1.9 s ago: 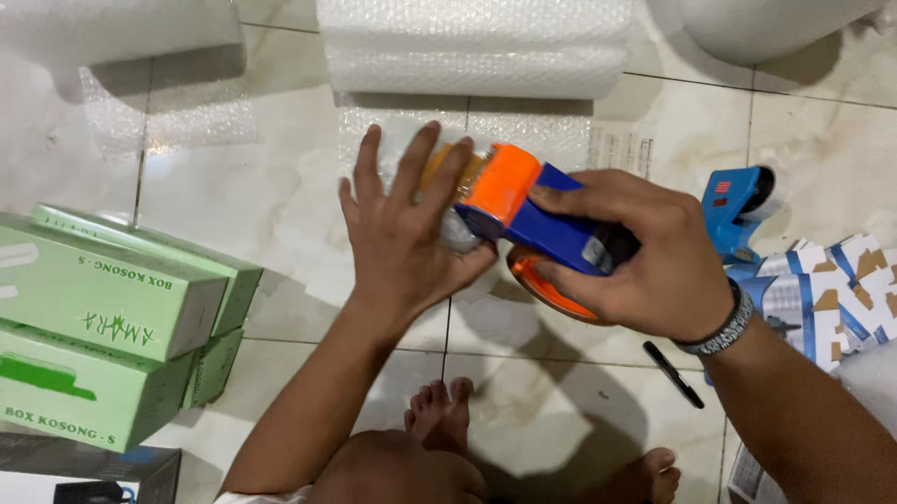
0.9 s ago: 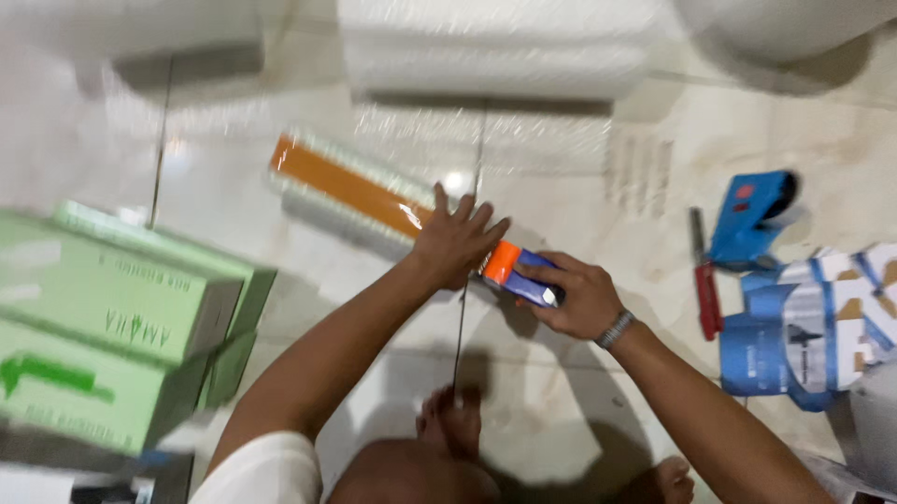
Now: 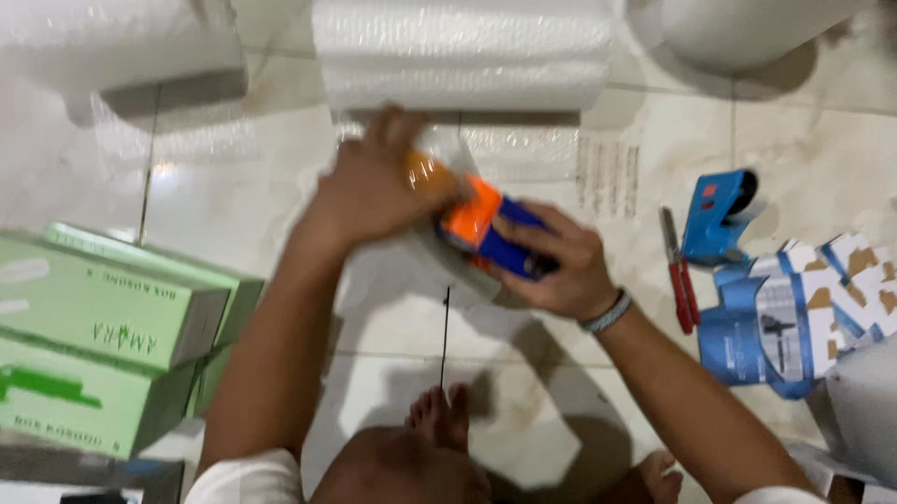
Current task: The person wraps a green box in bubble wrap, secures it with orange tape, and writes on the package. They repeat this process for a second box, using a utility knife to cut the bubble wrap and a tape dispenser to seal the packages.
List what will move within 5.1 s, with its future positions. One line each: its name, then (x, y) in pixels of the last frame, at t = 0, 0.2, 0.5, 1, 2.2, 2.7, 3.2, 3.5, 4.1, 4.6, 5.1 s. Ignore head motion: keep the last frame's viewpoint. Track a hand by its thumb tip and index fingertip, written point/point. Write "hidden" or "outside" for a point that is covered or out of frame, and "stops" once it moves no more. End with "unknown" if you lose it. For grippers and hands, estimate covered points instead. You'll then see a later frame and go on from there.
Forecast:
bubble-wrapped green box: (435, 196) (407, 198) (377, 203) (515, 241) (513, 213) (475, 196) (369, 193) (365, 214) (470, 224) (393, 219) (386, 224)
orange and blue tape dispenser: (496, 234) (517, 246) (514, 270) (629, 272) (638, 238) (542, 237) (513, 255) (491, 262) (586, 251) (527, 282) (547, 274)
left hand: (466, 201)/(425, 123) (381, 160)/(366, 119) (285, 160)/(282, 125) (526, 290)/(551, 181) (544, 268)/(477, 195) (506, 257)/(492, 177) (300, 177)/(272, 138) (350, 223)/(320, 185) (468, 256)/(472, 178) (337, 194)/(329, 149) (466, 302)/(516, 231)
right hand: (499, 269)/(502, 230) (511, 283)/(518, 242) (519, 300)/(519, 273) (643, 328)/(642, 255) (623, 267)/(625, 174) (556, 271)/(572, 211) (529, 286)/(526, 255) (513, 290)/(502, 262) (571, 293)/(583, 246) (527, 314)/(529, 277) (548, 308)/(539, 273)

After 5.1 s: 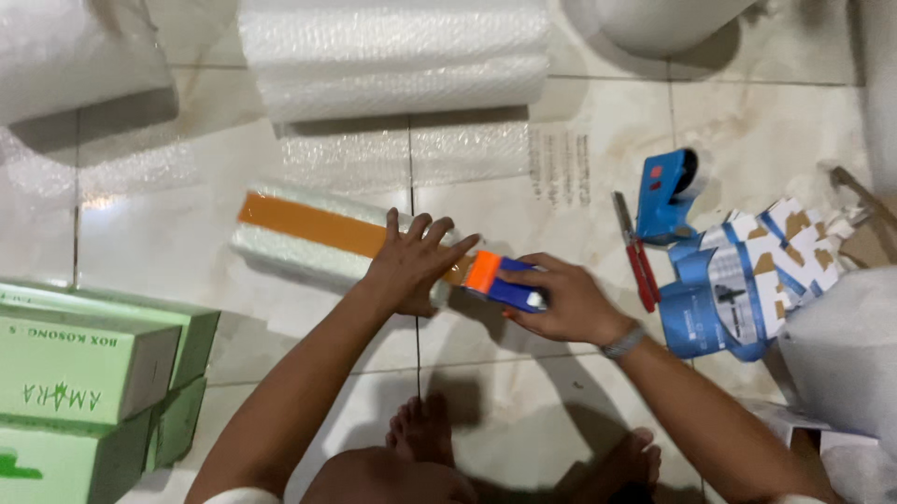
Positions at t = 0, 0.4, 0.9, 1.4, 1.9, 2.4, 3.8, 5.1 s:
bubble-wrapped green box: (343, 245) (479, 260) (475, 258) (321, 278) (390, 302) (407, 285) (459, 251) (466, 246)
orange and blue tape dispenser: (502, 283) (575, 255) (584, 284) (605, 376) (609, 372) stops
black marker: (643, 362) (643, 362) (643, 362) (643, 362) (643, 362) hidden (509, 349) (479, 281)
left hand: (433, 314)/(474, 240) (492, 316)/(496, 192) (476, 296)/(482, 198) (269, 249)/(222, 208) (337, 304)/(297, 220) (341, 303)/(323, 286) (474, 352)/(468, 323) (436, 315)/(395, 282)
right hand: (512, 313)/(500, 279) (561, 303)/(532, 234) (606, 323)/(565, 286) (614, 392)/(575, 349) (474, 318)/(486, 250) (596, 258)/(613, 246) (504, 342)/(522, 367) (452, 276)/(456, 277)

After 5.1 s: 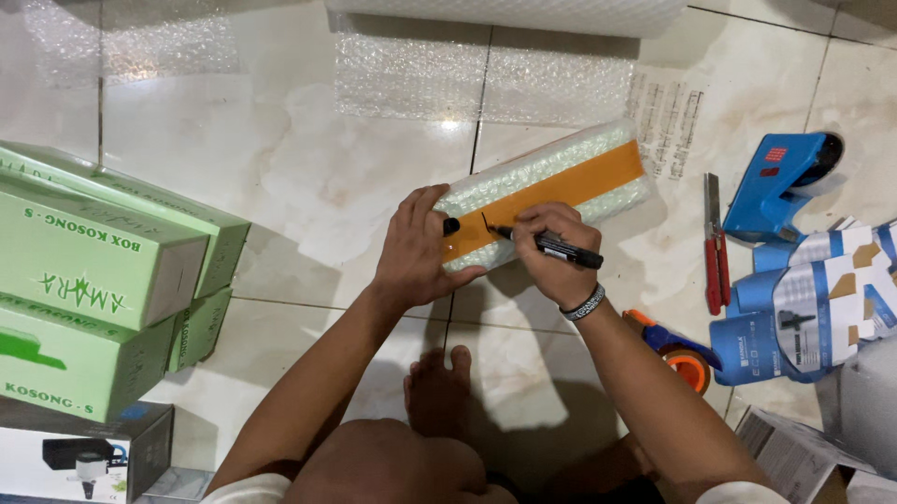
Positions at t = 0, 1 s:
black marker: (552, 246) (586, 232)
right hand: (513, 230)/(520, 233) (555, 204)/(558, 215)

